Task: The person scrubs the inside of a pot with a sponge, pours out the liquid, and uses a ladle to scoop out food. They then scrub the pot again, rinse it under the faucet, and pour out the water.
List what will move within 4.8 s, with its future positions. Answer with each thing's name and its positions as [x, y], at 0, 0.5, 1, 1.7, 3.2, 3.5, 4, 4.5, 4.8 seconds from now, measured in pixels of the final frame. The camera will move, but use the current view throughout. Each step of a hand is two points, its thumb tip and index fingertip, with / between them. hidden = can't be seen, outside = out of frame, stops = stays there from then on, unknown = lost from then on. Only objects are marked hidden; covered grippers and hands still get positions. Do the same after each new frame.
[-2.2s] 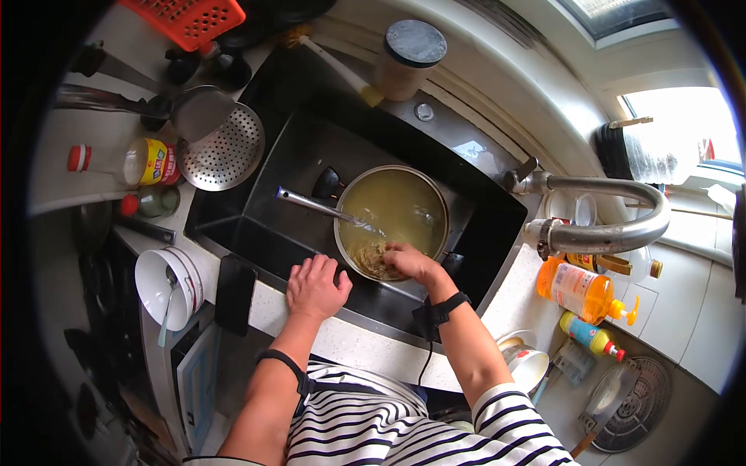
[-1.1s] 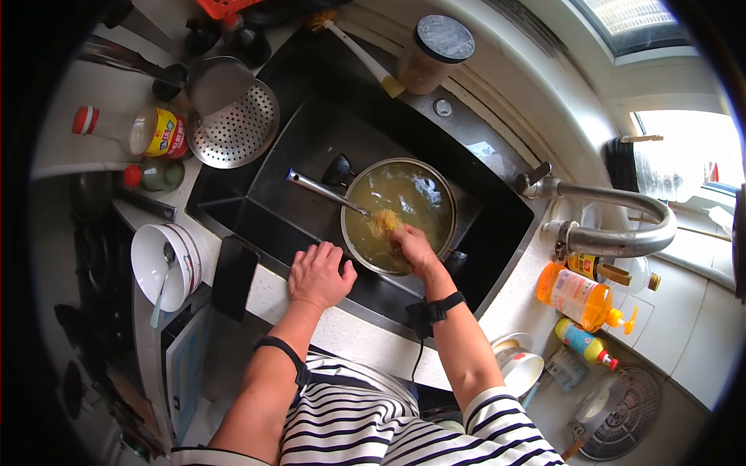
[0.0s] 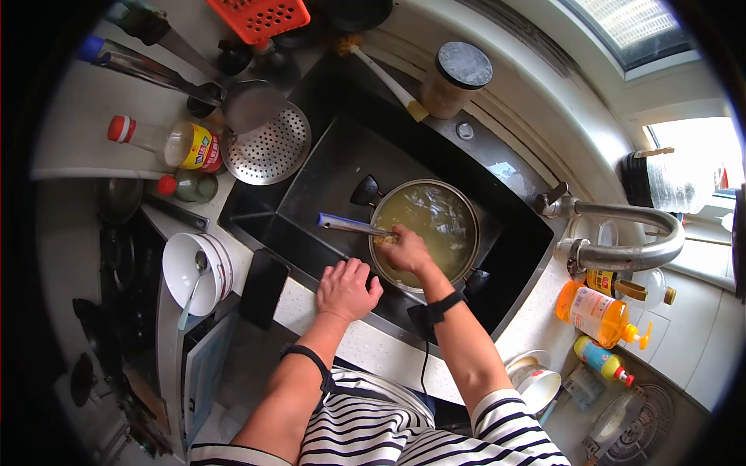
yellow-brown loofah sponge: [386, 239] [435, 273] [413, 292] [404, 295] [461, 268] [477, 269] [491, 279] [505, 262] [467, 285]
steel ladle with blue handle: [367, 228] [459, 295] [424, 332] [412, 338] [409, 384] [409, 371] [421, 339] [423, 343] [431, 355]
left hand: [372, 280]/[365, 274] [374, 281]/[364, 278] [373, 283]/[365, 278] [408, 346]/[408, 339] [366, 390]/[377, 365] [359, 383]/[371, 363] [335, 378]/[339, 350] [323, 359]/[329, 342] [325, 352]/[333, 336]
right hand: [382, 246]/[392, 235] [429, 287]/[445, 282] [420, 311]/[426, 301] [415, 307]/[416, 293] [465, 280]/[470, 270] [481, 273]/[480, 267] [505, 266]/[494, 261] [512, 279]/[509, 272] [473, 307]/[479, 296]

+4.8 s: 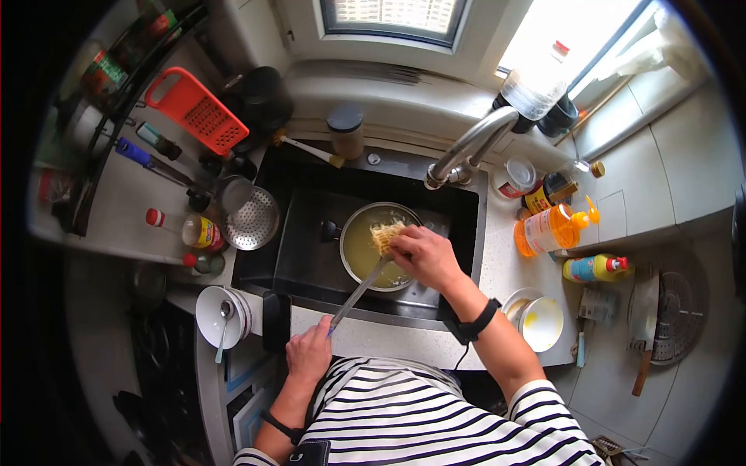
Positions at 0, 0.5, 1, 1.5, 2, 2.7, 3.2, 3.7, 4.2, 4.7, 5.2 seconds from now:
yellow-brown loofah sponge: [387, 236] [433, 273] [406, 246] [406, 268] [393, 267] [369, 260] [385, 257] [415, 269] [417, 269] [420, 272] [423, 280]
steel ladle with blue handle: [371, 277] [358, 285] [378, 298] [372, 304] [332, 261] [319, 219] [247, 146] [248, 146] [245, 149] [250, 148] [229, 143]
left hand: [326, 335]/[326, 318] [317, 342]/[313, 329] [320, 336]/[328, 322] [299, 335]/[306, 324] [263, 257]/[258, 249] [279, 227]/[212, 200] [261, 167]/[266, 156] [250, 157]/[254, 147] [246, 158]/[250, 149] [264, 161]/[267, 154] [253, 160]/[256, 155]
right hand: [399, 248]/[401, 241] [425, 255]/[424, 256] [415, 256]/[416, 241] [439, 239]/[426, 259] [426, 239]/[403, 257] [417, 227]/[396, 246] [420, 217]/[395, 242] [448, 235]/[428, 258] [448, 234]/[428, 257] [449, 238]/[431, 260] [450, 247]/[434, 267]

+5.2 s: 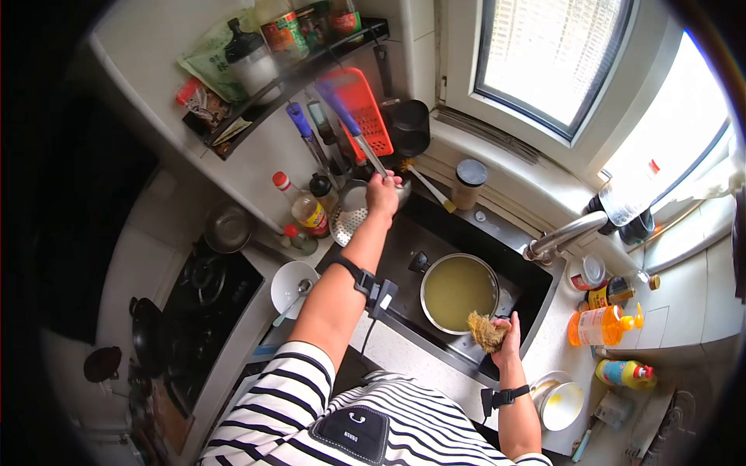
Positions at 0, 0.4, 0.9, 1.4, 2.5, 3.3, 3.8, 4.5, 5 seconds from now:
yellow-brown loofah sponge: [485, 332] [489, 336] [485, 337] [481, 336] [466, 319] [486, 302] [452, 323] [455, 316] [430, 307]
steel ladle with blue handle: [367, 151] [357, 149] [350, 152] [359, 183] stops
left hand: [390, 177]/[393, 174] [381, 178]/[381, 172] [376, 182]/[367, 175] [421, 282]/[423, 267] [411, 306]/[407, 303] stops
right hand: [517, 312]/[499, 324] [518, 318]/[500, 329] [505, 320]/[495, 328] [488, 323]/[488, 325] [459, 328]/[460, 322] [483, 313]/[483, 310] [460, 330]/[454, 325] [462, 329]/[462, 331] [433, 315]/[432, 314]

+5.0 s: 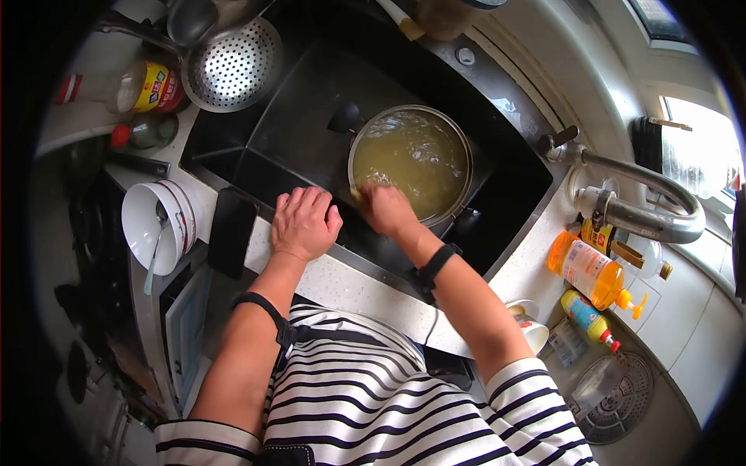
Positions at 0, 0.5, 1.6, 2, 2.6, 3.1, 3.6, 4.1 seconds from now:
yellow-brown loofah sponge: [365, 192] [365, 195] [394, 204] [381, 203] [443, 155] [366, 181] [438, 176] [380, 139]
right hand: [369, 206]/[368, 202] [360, 198]/[365, 192] [413, 219]/[414, 215] [384, 212]/[380, 206] [438, 161]/[438, 156] [368, 192]/[363, 187] [433, 184]/[435, 181] [379, 155]/[376, 150]

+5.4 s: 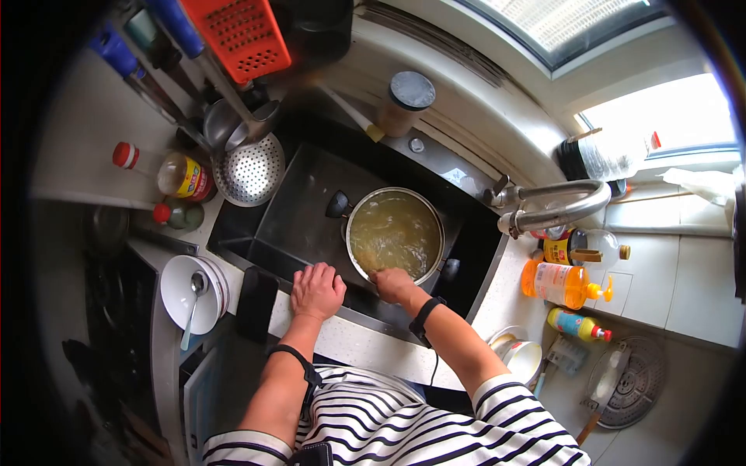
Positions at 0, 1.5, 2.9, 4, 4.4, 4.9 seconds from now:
steel pot with black handles: [395, 236] [383, 256] [416, 272] [426, 240] [425, 241] [431, 248]
yellow-brown loofah sponge: [372, 261] hidden [415, 301] [451, 249] [465, 246] [474, 205]
left hand: [337, 278]/[332, 275] [337, 279]/[332, 275] [322, 242]/[332, 253] [373, 276]/[370, 274] [375, 284]/[372, 279] [376, 290]/[372, 281]
right hand: [380, 284]/[375, 281] [402, 248]/[393, 249] [426, 336]/[433, 329] [463, 283]/[457, 275] [471, 255]/[478, 244] [495, 186]/[503, 175]

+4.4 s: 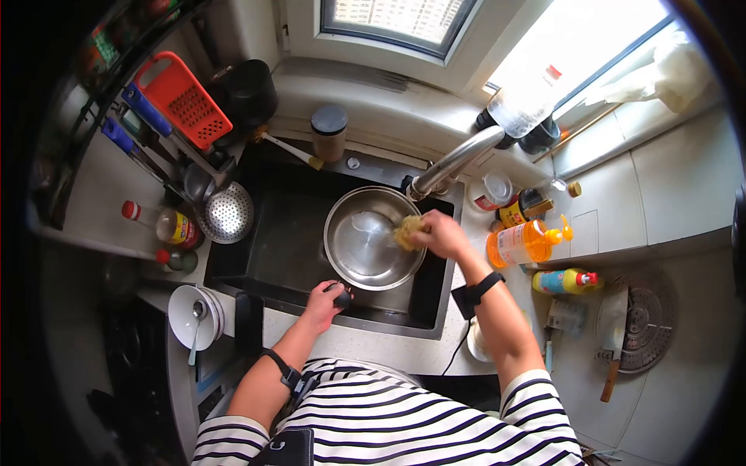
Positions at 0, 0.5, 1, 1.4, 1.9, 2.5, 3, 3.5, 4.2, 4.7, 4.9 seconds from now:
yellow-brown loofah sponge: [408, 232] [408, 195] [403, 189] [403, 189] [401, 190] [416, 190] [416, 189] [414, 193] [420, 192] [388, 254] [394, 257]
left hand: [341, 284]/[340, 282] [342, 289]/[341, 284] [330, 285]/[329, 280] [328, 282]/[327, 279] stops
right hand: [414, 237]/[421, 228] [420, 174]/[428, 162] [423, 168]/[431, 166] [425, 170]/[431, 171] [434, 173]/[432, 172] [434, 175]/[430, 173] [432, 175]/[430, 174] [428, 180]/[426, 180] [425, 171]/[427, 175] [393, 241]/[396, 237] [396, 245]/[398, 241]

